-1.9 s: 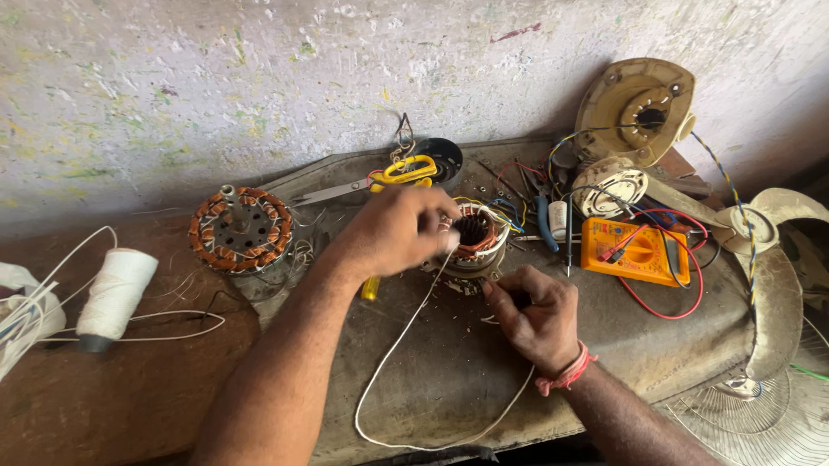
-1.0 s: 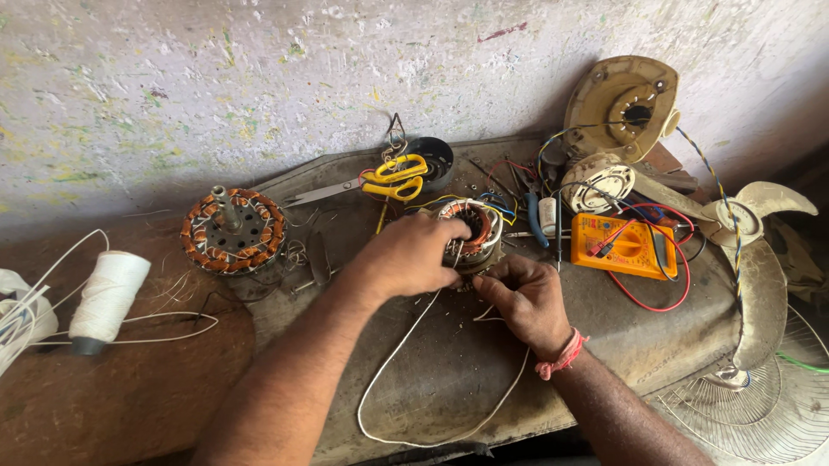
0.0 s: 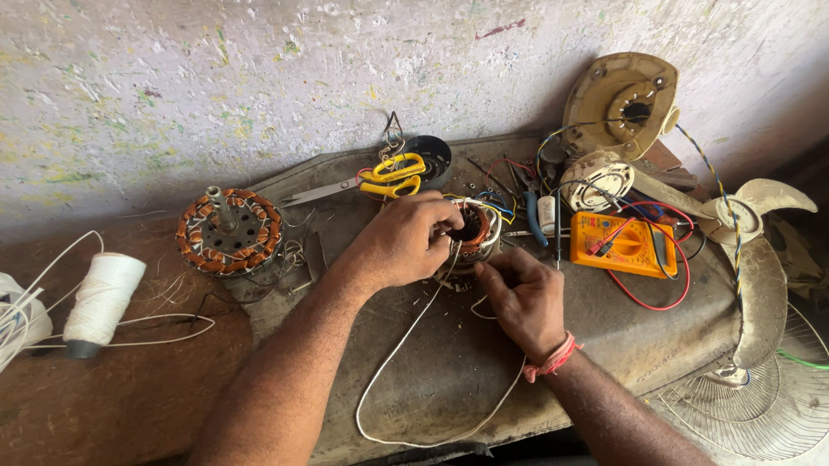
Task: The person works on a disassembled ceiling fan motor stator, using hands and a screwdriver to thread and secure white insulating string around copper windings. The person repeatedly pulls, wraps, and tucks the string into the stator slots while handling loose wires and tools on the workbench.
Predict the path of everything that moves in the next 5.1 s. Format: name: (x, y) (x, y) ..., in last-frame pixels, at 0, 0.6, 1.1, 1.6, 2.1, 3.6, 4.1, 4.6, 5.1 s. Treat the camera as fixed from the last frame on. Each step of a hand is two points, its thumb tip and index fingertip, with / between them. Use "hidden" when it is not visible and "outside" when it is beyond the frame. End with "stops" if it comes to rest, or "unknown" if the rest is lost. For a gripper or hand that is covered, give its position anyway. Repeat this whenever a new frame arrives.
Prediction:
left hand: (446, 236)/(456, 224) (446, 244)/(458, 227) (446, 245)/(460, 229) (457, 231)/(453, 220) (481, 240)/(466, 248) (464, 228)/(469, 224) (460, 223)/(471, 217) (464, 226)/(470, 218) (458, 225)/(465, 224)
right hand: (481, 266)/(488, 267) (477, 276)/(480, 273) (476, 270)/(481, 268) (483, 276)/(490, 279) (471, 260)/(484, 262) (468, 269)/(477, 260) (460, 273)/(472, 258) (492, 245)/(497, 239) (493, 251)/(495, 245)

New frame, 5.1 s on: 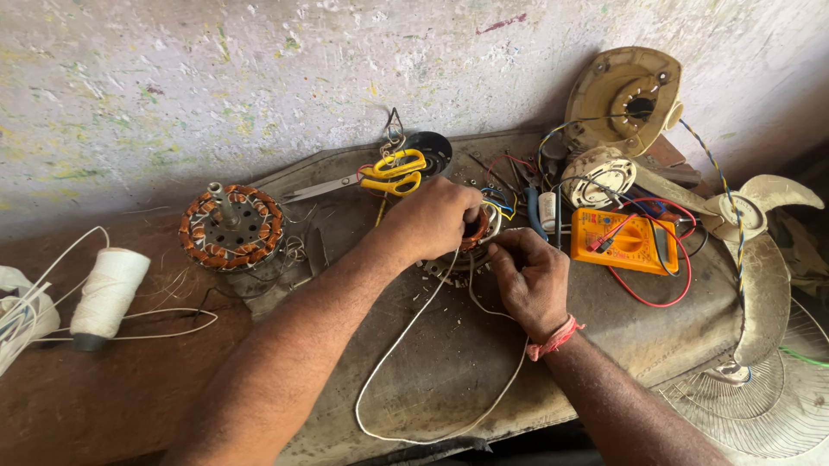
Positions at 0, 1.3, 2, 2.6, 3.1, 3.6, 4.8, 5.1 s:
white binding string: (372, 375) (557, 157) (470, 292) (493, 259) (493, 267) (500, 236) (519, 157) (496, 258)
left hand: (460, 221)/(467, 220) (469, 272)/(458, 267) (452, 242)/(456, 231) (465, 253)/(466, 234) (463, 252)/(459, 240) (463, 258)/(458, 242) (472, 250)/(455, 238) (473, 250)/(456, 236)
right hand: (494, 247)/(497, 241) outside (487, 247)/(481, 240) (508, 209)/(488, 223) (494, 227)/(479, 244) (479, 301)/(470, 274) (586, 27)/(579, 25) (484, 221)/(466, 212)

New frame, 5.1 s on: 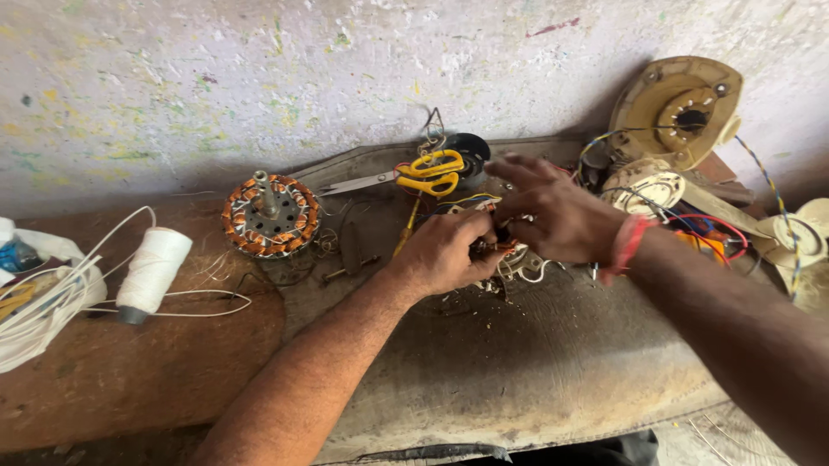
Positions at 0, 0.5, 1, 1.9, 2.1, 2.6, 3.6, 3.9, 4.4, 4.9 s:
white binding string: (525, 265) (515, 207) (517, 213) (509, 222) (509, 223) (508, 224) (515, 221) (514, 221) (514, 210) (479, 259)
left hand: (501, 256)/(485, 240) (501, 255)/(485, 241) (505, 271)/(498, 245) (504, 269)/(490, 254) (504, 263)/(494, 250) (508, 262)/(495, 248) (471, 257)/(503, 215) (478, 248)/(492, 227) (479, 249)/(488, 230) (477, 244)/(481, 231)
right hand: (515, 227)/(497, 216) (510, 163)/(518, 169) (513, 150)/(509, 186) (509, 141)/(504, 178) (509, 141)/(507, 180) (511, 140)/(507, 176) (532, 147)/(526, 181) (534, 147)/(528, 180) (539, 150)/(531, 175) (458, 298)/(473, 297)

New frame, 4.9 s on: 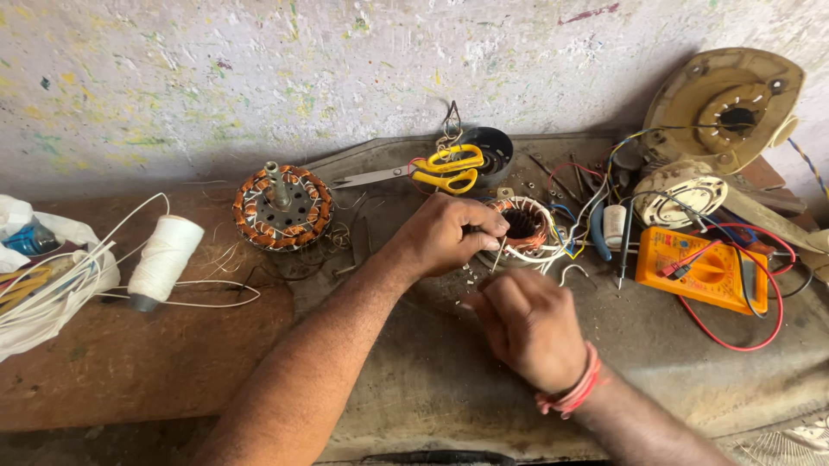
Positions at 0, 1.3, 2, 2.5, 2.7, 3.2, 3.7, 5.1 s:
white binding string: (496, 259) (500, 273) (499, 318) (499, 319) (502, 318) (502, 318) (499, 369) (517, 313)
left hand: (495, 243)/(500, 230) (508, 248)/(503, 237) (505, 241)/(499, 233) (502, 242)/(503, 236) (501, 249)/(499, 240) (474, 234)/(506, 233) (469, 234)/(506, 230) (498, 269)/(533, 239)
right hand: (472, 299)/(488, 300) (462, 313)/(491, 311) (534, 242)/(528, 228) (538, 252)/(520, 232) (569, 251)/(568, 236) (552, 305)/(537, 292) (527, 401)/(518, 396) (653, 190)/(590, 169)

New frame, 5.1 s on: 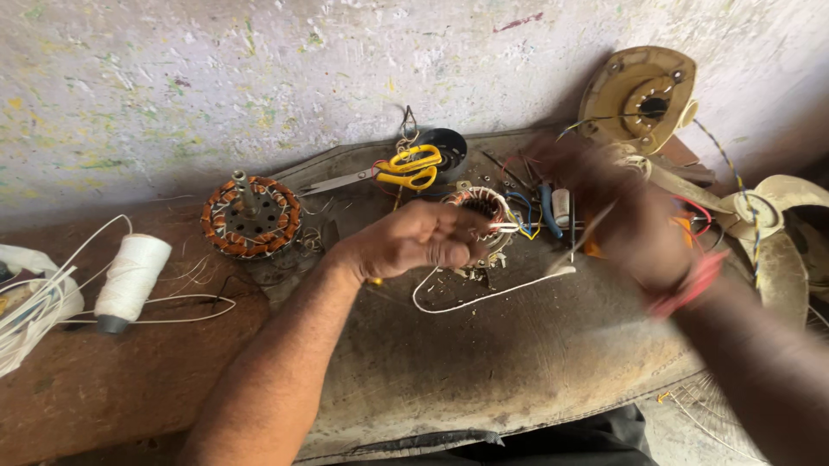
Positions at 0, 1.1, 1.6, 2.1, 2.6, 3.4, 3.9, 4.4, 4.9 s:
white binding string: (486, 298) (480, 304) (471, 306) (466, 305) (460, 303) (447, 311) (445, 307) stops
left hand: (464, 256)/(493, 229) (478, 245)/(472, 244) (480, 245)/(473, 255) (481, 244)/(482, 257) (471, 225)/(470, 236) (433, 190)/(426, 202) (436, 267)/(436, 257) (436, 249)/(431, 247) (435, 250)/(428, 252)
right hand: (591, 172)/(535, 158) (481, 267)/(484, 232) (487, 259)/(489, 248) (491, 249)/(488, 239) (476, 248)/(486, 238) (475, 270)/(486, 271) (473, 264)/(479, 264) stops

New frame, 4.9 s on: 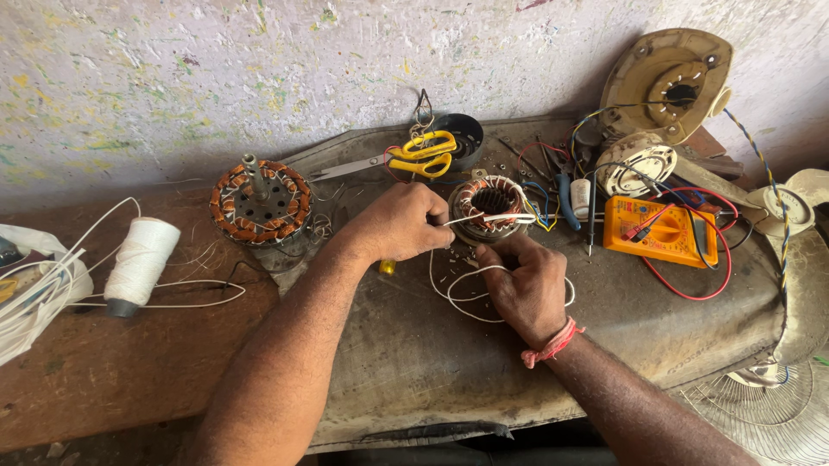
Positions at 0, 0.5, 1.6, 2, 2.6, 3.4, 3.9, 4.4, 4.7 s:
white binding string: (452, 294) (451, 292) (491, 291) (490, 291) (493, 289) (514, 208) (505, 199) (495, 209) (511, 210)
left hand: (445, 239)/(439, 240) (452, 244)/(443, 238) (473, 234)/(451, 232) (476, 236)/(453, 237) (478, 249)/(455, 243) (478, 249)/(473, 248) (462, 198)/(465, 188) (475, 219)/(484, 208) (476, 217)/(482, 208)
right hand: (481, 250)/(490, 252) (469, 238)/(487, 240) (504, 199)/(494, 193) (489, 206)/(488, 206) (489, 194)/(487, 185) (570, 187)/(572, 143) (512, 176)/(507, 184) (502, 191)/(496, 205) (479, 279)/(469, 254)

